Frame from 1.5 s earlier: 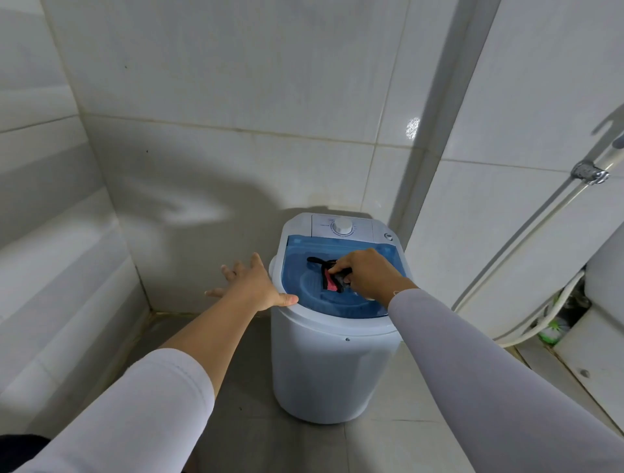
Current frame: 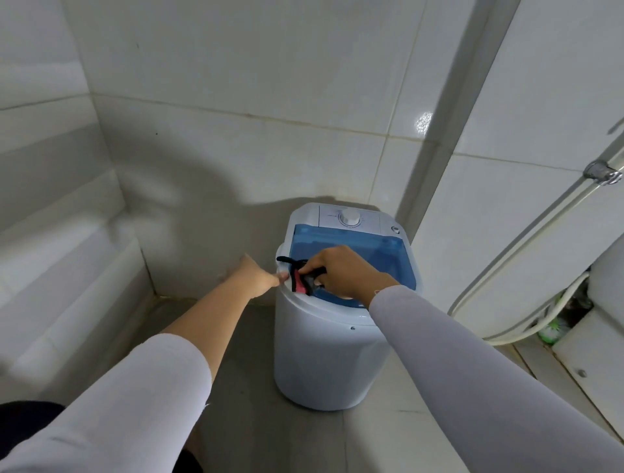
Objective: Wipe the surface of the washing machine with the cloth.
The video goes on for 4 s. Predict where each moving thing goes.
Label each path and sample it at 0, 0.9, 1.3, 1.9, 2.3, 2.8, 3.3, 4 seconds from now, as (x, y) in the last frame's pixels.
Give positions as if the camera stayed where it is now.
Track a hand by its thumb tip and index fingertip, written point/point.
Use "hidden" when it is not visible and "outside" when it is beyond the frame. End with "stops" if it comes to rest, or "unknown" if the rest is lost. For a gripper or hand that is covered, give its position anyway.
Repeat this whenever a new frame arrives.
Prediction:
dark gray and red cloth: (303, 277) (359, 292) (398, 298) (355, 256) (349, 267) (333, 267) (333, 267) (358, 274)
left hand: (291, 273)/(244, 259) (288, 274)/(242, 247) (288, 273)/(245, 245) (303, 276)/(263, 243) stops
right hand: (317, 278)/(298, 270) (374, 291)/(355, 286) (406, 292)/(394, 292) (364, 265)/(358, 245) (346, 266)/(343, 265) (339, 271)/(328, 263) (335, 275)/(334, 272) (363, 277)/(343, 280)

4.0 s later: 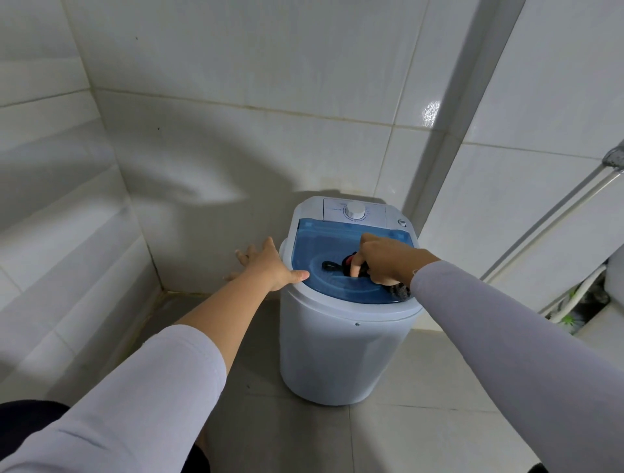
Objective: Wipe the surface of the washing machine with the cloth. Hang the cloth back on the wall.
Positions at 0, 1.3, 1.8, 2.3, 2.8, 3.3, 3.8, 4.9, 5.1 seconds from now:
dark gray and red cloth: (363, 268) (372, 274) (390, 263) (380, 261) (391, 273) (350, 215) (298, 136) outside outside
left hand: (306, 274)/(264, 236) (308, 274)/(267, 232) (309, 273)/(282, 231) (363, 262)/(370, 238) (381, 271)/(391, 252) (361, 173)/(355, 166) (286, 50)/(271, 51) outside outside
right hand: (368, 272)/(348, 275) (363, 267)/(351, 270) (384, 240)/(380, 235) (402, 241)/(391, 228) (403, 288)/(402, 280) (384, 248)/(384, 258) (377, 106)/(339, 165) outside outside

